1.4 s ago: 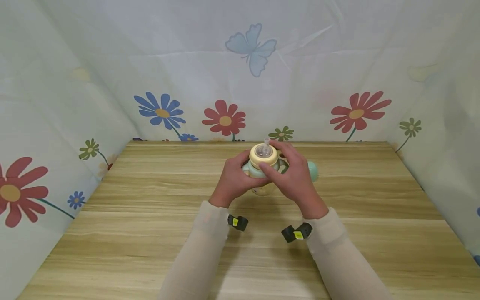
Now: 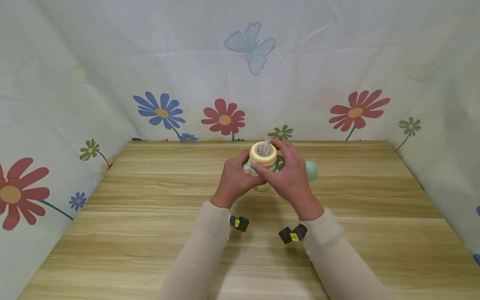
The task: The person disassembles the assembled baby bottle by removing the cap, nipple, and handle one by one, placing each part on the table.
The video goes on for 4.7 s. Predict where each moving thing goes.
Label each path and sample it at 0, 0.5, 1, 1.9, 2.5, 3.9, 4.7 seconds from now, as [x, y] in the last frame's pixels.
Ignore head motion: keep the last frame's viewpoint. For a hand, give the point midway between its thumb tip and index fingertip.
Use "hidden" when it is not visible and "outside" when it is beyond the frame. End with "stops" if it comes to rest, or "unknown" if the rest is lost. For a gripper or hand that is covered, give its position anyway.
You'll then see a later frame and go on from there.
clear baby bottle with mint green handles: [262, 172] [262, 172] [262, 173] [263, 175] [260, 173] [253, 166] [249, 163]
clear nipple with cream screw ring: [263, 152] [264, 153] [264, 152] [267, 153] [271, 150] [278, 148] [277, 151]
left hand: [261, 162] [261, 162] [262, 164] [264, 165] [262, 162] [254, 158] [249, 154]
right hand: [256, 153] [256, 153] [258, 153] [260, 153] [263, 150] [270, 147] [269, 150]

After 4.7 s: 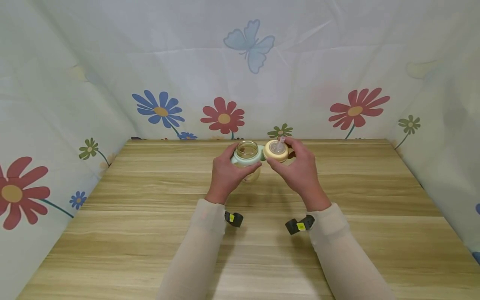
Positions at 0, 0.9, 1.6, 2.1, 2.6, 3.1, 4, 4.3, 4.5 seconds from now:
clear nipple with cream screw ring: [277, 150] [277, 156] [277, 159] [279, 162] [280, 165] [280, 167] [279, 172] stops
right hand: [268, 149] [268, 156] [269, 159] [271, 162] [272, 165] [272, 168] [272, 172] stops

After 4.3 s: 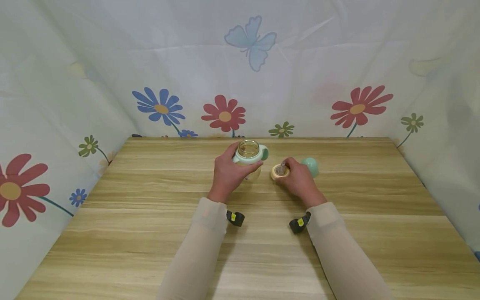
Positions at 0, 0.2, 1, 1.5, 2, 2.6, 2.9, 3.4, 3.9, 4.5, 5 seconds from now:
left hand: [249, 152] [249, 152] [250, 152] [251, 152] [251, 153] [252, 154] [252, 154] [253, 155] [255, 157] stops
right hand: [273, 172] [273, 173] [273, 173] [273, 169] [273, 163] [273, 159] [274, 157] [272, 157] [271, 157] [267, 157] [265, 157]

